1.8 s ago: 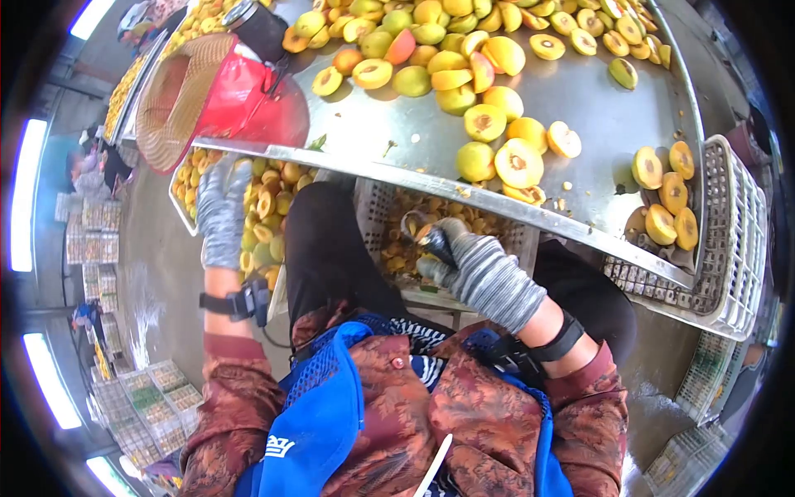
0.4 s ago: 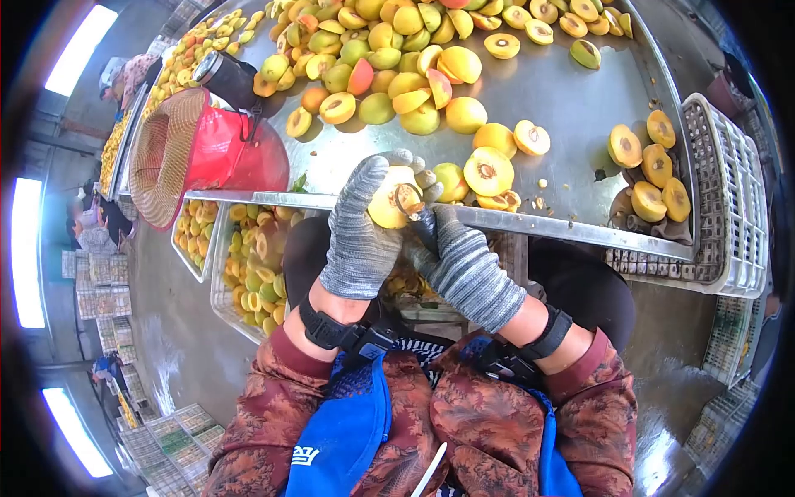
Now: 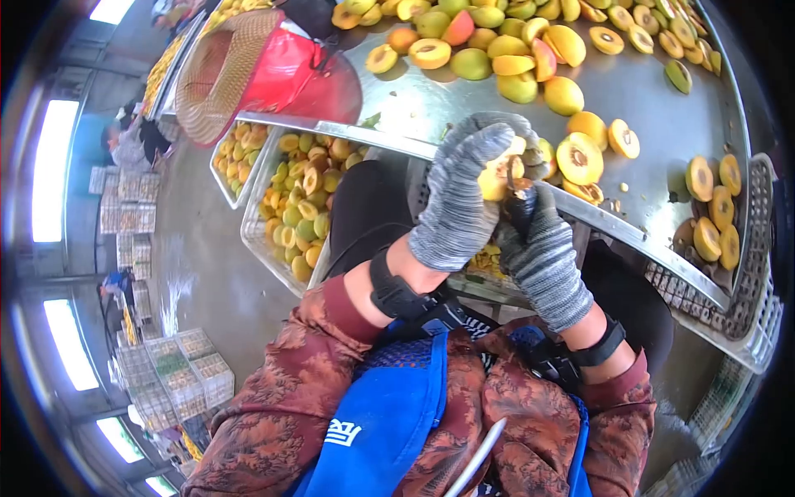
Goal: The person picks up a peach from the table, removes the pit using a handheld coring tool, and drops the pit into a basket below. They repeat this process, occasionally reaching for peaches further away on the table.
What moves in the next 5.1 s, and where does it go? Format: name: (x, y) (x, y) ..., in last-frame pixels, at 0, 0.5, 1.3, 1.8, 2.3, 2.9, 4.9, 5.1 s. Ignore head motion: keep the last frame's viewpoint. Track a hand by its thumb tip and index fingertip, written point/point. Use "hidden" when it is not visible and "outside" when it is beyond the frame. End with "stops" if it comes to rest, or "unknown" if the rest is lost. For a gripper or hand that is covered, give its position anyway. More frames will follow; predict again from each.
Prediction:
black-handled coring tool: (519, 203) (493, 210) (496, 210) (491, 215) (485, 214) (477, 232) (484, 243) (476, 249)
yellow peach half: (501, 171) (496, 176) (498, 175) (495, 186) (484, 186) (488, 196) hidden hidden
left hand: (495, 133)/(515, 127) (494, 138)/(512, 143) (482, 132)/(508, 132) (480, 149)/(503, 142) (475, 145)/(495, 148) (504, 159)/(515, 179) (318, 147)/(312, 131) (464, 145)/(445, 106)
right hand: (502, 226)/(517, 185) (484, 236)/(508, 173) (482, 234)/(502, 189) (476, 239)/(493, 193) (474, 254)/(492, 183) (463, 262)/(481, 214) (511, 253)/(510, 240) (510, 265)/(506, 245)

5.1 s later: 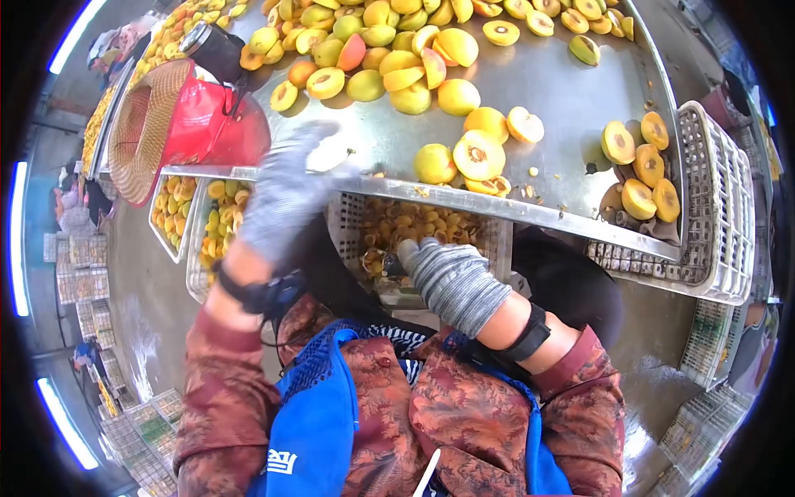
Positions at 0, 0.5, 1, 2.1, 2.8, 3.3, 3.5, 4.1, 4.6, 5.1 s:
black-handled coring tool: (389, 263) (392, 250) (407, 201) (395, 230) (388, 260) (388, 269) (384, 268) (369, 259) (374, 259) (405, 255)
greenish-yellow peach half: (435, 164) (402, 129) (377, 170) (393, 198) (377, 213) (373, 220) (370, 220) (373, 224) (354, 209) hidden
left hand: (350, 170)/(331, 136) (404, 119)/(416, 110) (344, 136)/(385, 131) (362, 172)/(398, 163) (399, 198)/(403, 193) (407, 219)/(407, 216) (397, 204)/(400, 207) (382, 192)/(399, 207) (327, 164)/(380, 179) (220, 187)/(222, 174)
right hand: (426, 272)/(418, 254) (417, 269)/(417, 245) (391, 233)/(409, 190) (383, 264)/(396, 206) (374, 292)/(385, 238) (365, 305)/(374, 302) (361, 302)/(372, 299) (365, 296)/(374, 307) (359, 291)/(359, 259) (430, 256)/(426, 244)

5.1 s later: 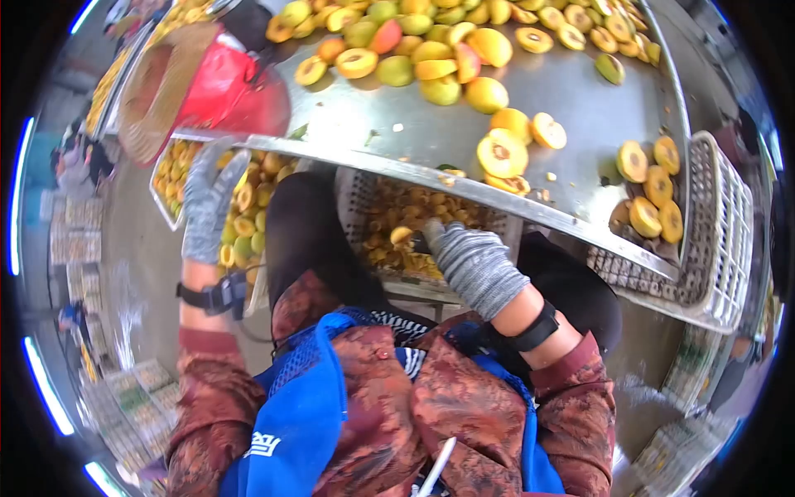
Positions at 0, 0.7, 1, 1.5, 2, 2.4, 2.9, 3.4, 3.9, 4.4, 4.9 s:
black-handled coring tool: (419, 242) (439, 249) (461, 227) (428, 185) (413, 208) (411, 228) (408, 232) (407, 239) (413, 237) (401, 258) (432, 246)
large yellow peach half: (502, 154) (505, 156) (447, 117) (407, 153) (413, 171) (416, 173) (418, 178) (414, 182) (415, 187) (400, 171) hidden
left hand: (241, 149)/(244, 137) (498, 166)/(498, 134) (452, 125)/(459, 98) (389, 125)/(415, 121) (385, 132)/(419, 134) (428, 160)/(436, 153) (431, 157)/(438, 154) (446, 179)/(446, 174) (437, 161)/(442, 172) (370, 125)/(425, 146) (311, 130)/(298, 97)
right hand: (444, 247)/(441, 234) (460, 260)/(456, 247) (462, 250)/(469, 224) (410, 212)/(432, 182) (403, 236)/(428, 171) (393, 260)/(413, 205) (380, 257)/(387, 212) (380, 269)/(383, 241) (385, 277)/(392, 275) (383, 293)/(384, 270) (452, 254)/(447, 236)

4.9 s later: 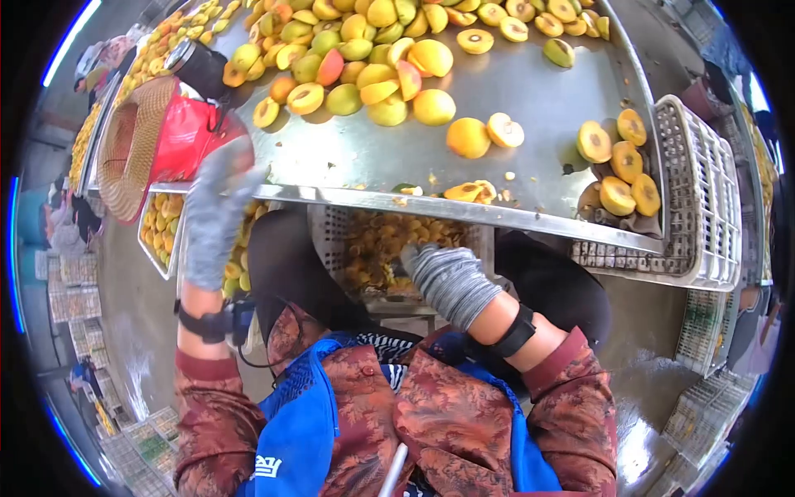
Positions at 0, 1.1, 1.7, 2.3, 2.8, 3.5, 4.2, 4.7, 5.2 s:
black-handled coring tool: (401, 265) (389, 212) (381, 223) (379, 232) (377, 226) (369, 247) (369, 258) (365, 254) (382, 259)
orange-yellow peach half: (468, 138) (352, 169) (363, 193) (366, 202) (359, 196) (359, 211) (365, 218) (356, 218) (254, 202)
left hand: (263, 178)/(248, 148) (323, 131)/(362, 129) (337, 162)/(368, 153) (335, 165)/(369, 164) (312, 162)/(359, 151) (327, 179)/(364, 173) (386, 205)/(388, 210) (366, 181)/(388, 198) (267, 189)/(258, 171)
right hand: (421, 269)/(415, 252) (368, 240)/(388, 202) (371, 249)/(389, 185) (372, 255)/(379, 195) (371, 247)/(387, 179) (354, 273)/(365, 223) (350, 289)/(357, 245) (359, 294)/(358, 297) (394, 267)/(393, 253)

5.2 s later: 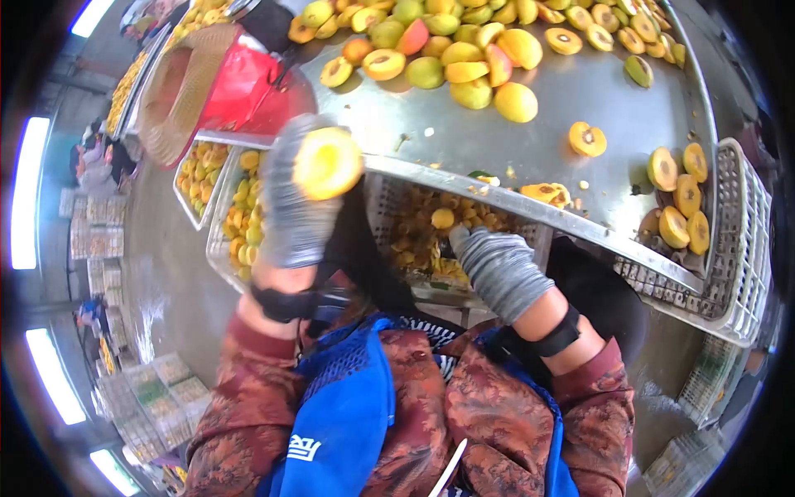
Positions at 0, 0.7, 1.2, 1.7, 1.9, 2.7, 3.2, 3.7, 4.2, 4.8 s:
black-handled coring tool: (447, 246) (442, 273) (461, 254) (389, 183) (388, 191) (391, 204) (393, 211) (398, 223) (397, 232) (415, 210)
small orange peach half: (586, 139) (595, 155) (416, 101) (346, 169) (334, 173) (358, 178) (372, 181) (380, 191) (385, 195) (406, 166)
left hand: (346, 151)/(339, 129) (595, 160)/(604, 139) (436, 81)/(450, 75) (297, 115)/(346, 122) (285, 123)/(321, 139) (324, 119)/(349, 142) (346, 127)/(363, 146) (359, 129)/(375, 161) (371, 128)/(384, 162) (406, 121)/(414, 134)
right hand: (459, 256)/(459, 242) (459, 285)/(458, 269) (468, 269)/(468, 247) (361, 209)/(369, 181) (368, 217)/(377, 169) (381, 229)/(391, 188) (383, 234)/(391, 208) (386, 252)/(395, 213) (378, 260)/(390, 222) (388, 242)/(396, 197)

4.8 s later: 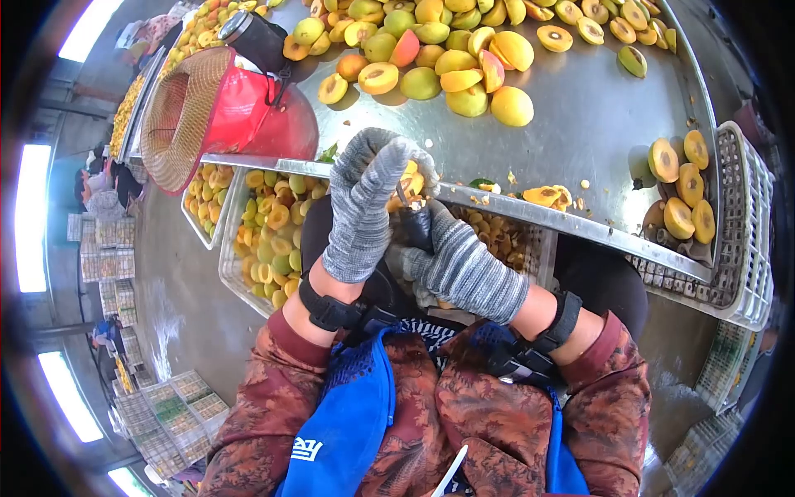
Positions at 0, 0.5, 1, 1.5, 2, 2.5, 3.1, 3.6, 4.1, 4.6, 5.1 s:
black-handled coring tool: (417, 225) (420, 239) (423, 248) (425, 253) (420, 255) (417, 259) (415, 259) (416, 260) (434, 246) (427, 234) (447, 185)
small orange peach half: (404, 185) (400, 188) (407, 200) (413, 200) (408, 201) (407, 207) (407, 216) (375, 207) hidden hidden hidden
yellow peach half: (378, 77) (378, 77) (378, 77) (378, 77) (378, 77) (378, 77) (378, 77) (378, 77) (378, 77) (390, 80) (410, 135)
left hand: (399, 144)/(409, 154) (420, 165)/(414, 164) (439, 183)/(431, 188) (455, 206)/(442, 197) (451, 206)/(440, 201) (447, 204)/(437, 201) (413, 186)/(429, 201) (339, 161)/(381, 175) (259, 186)/(242, 176) (395, 88)/(378, 69) (406, 118)/(421, 109)
right hand: (394, 258)/(399, 213) (390, 269)/(393, 237) (402, 277)/(406, 232) (394, 289)/(406, 278) (394, 289)/(406, 290) (390, 290)/(402, 285) (407, 291)/(406, 307) (414, 258)/(416, 234) (464, 246)/(458, 236) (423, 250)/(431, 227) (418, 211)/(448, 178)

